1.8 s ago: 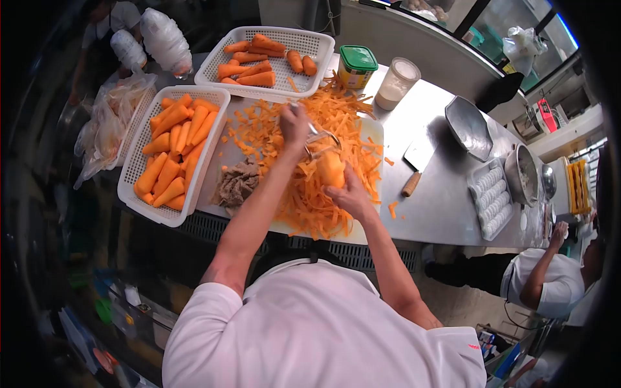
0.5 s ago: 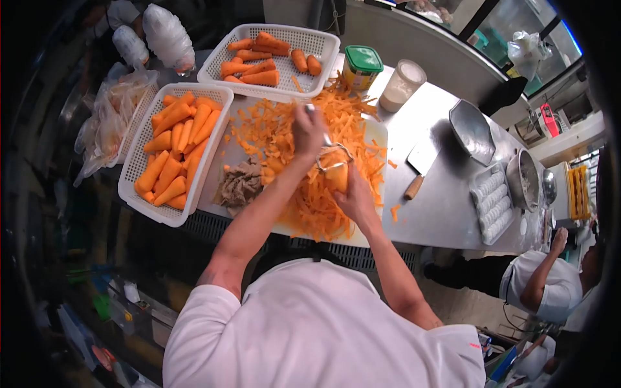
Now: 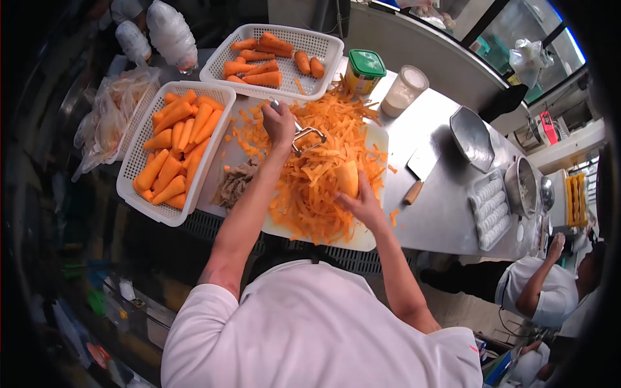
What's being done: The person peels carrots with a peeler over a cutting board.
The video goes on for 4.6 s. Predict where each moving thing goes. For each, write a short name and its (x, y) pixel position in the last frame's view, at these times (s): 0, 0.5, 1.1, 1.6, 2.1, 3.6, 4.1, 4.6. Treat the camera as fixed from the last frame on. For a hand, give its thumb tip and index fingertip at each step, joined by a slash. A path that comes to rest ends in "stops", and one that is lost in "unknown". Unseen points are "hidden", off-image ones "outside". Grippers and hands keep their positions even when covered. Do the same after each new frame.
metal Y-shaped peeler: (303, 135) (325, 150) (263, 200) (270, 201) (271, 170) (333, 177) (333, 174) (332, 148)
thick carrot: (347, 179) (333, 179) (198, 127) (190, 148) stops
long tapered carrot: (264, 79) (264, 79) (264, 79) (259, 82) (369, 65) (357, 134) (355, 135) (354, 140)
left hand: (284, 101)/(281, 108) (314, 109)/(309, 116) (240, 176)/(239, 179) (251, 201)/(249, 205) (261, 183)/(262, 174) (325, 181)/(325, 167) (321, 190)/(324, 175) (323, 166)/(325, 156)
right hand: (338, 197)/(348, 174) (331, 196)/(339, 168) (243, 127)/(250, 96) (267, 88)/(271, 77) (385, 52)/(365, 49) (378, 117)/(355, 114) (378, 123)/(356, 118) (376, 123)/(354, 120)

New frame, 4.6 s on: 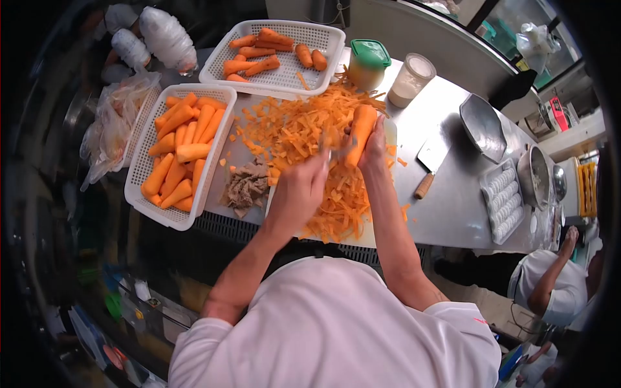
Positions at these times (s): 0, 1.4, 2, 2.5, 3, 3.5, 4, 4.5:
metal Y-shaped peeler: (334, 147) (328, 125) (333, 163) (329, 164) (331, 183) (334, 182) (333, 159) (318, 185)
long tapered carrot: (360, 135) (351, 141) (358, 132) (356, 133) (358, 137) (361, 135) (358, 135) (379, 133)
left hand: (325, 167)/(327, 156) (327, 142)/(328, 129) (332, 181)/(332, 167) (325, 188)/(323, 171) (321, 196)/(323, 180) (326, 203)/(328, 188) (329, 179)/(329, 165) (305, 201)/(311, 186)
right hand: (382, 116)/(358, 114) (373, 117)/(350, 116) (378, 117)/(353, 111) (377, 114)/(353, 113) (383, 119)/(360, 112) (384, 120)/(360, 115) (376, 118)/(355, 115) (397, 118)/(375, 112)

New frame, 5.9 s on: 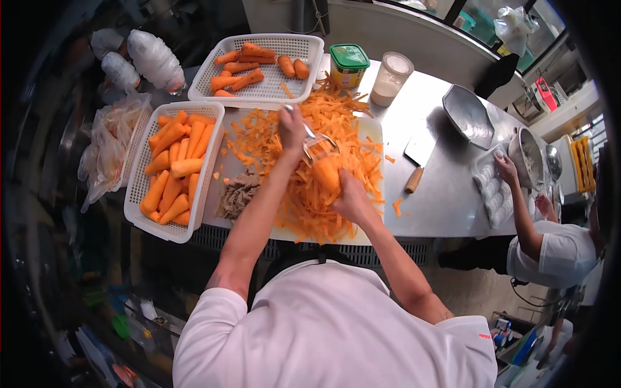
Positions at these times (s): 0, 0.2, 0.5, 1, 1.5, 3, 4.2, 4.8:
metal Y-shaped peeler: (315, 142) (326, 152) (302, 129) (311, 138) (311, 138) (309, 134) (263, 203) (260, 198)
long tapered carrot: (328, 176) (330, 178) (341, 187) (335, 177) (337, 177) (339, 178) (218, 137) (182, 141)
left hand: (297, 104)/(299, 111) (308, 105)/(308, 114) (278, 95)/(282, 104) (289, 104)/(292, 111) (293, 105)/(293, 113) (286, 96)/(291, 105) (235, 180)/(239, 184) (243, 201)/(243, 204)
right hand: (334, 198)/(336, 171) (335, 196)/(336, 170) (344, 193)/(344, 170) (334, 198)/(341, 164) (340, 194)/(344, 162) (336, 190)/(342, 164) (216, 128)/(218, 121) (279, 70)/(286, 65)

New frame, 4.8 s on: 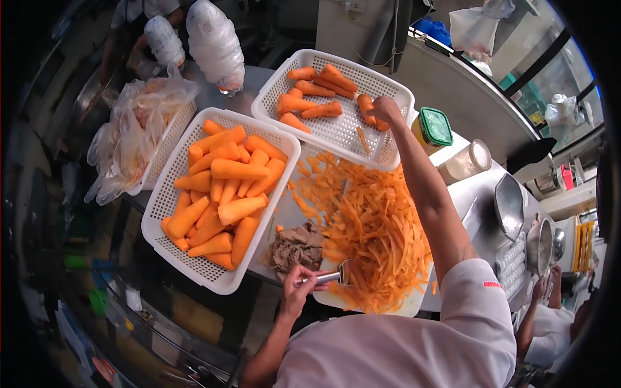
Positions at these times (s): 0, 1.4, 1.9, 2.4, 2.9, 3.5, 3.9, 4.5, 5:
metal Y-shaped peeler: (335, 275) (407, 239) (414, 240) (420, 258) (419, 283) (439, 236) (433, 238) (424, 273) (428, 271)
short carrot: (381, 120) (412, 237) (412, 243) (427, 237) (437, 227) (426, 233) (428, 234) (431, 228) (436, 229)
left hand: (315, 275)/(313, 276) (395, 255)/(402, 240) (403, 258)/(410, 243) (404, 280)/(412, 266) (411, 289)/(416, 274) (429, 258)/(433, 241) (425, 259)/(428, 242) (417, 285)/(419, 270) (418, 293)/(421, 279)
right hand: (366, 116)/(373, 112) (441, 226)/(423, 215) (441, 237)/(423, 226) (452, 230)/(436, 222) (461, 221)/(445, 210) (450, 219)/(431, 212) (452, 218)/(435, 213) (453, 218)/(437, 210) (456, 220)/(441, 215)

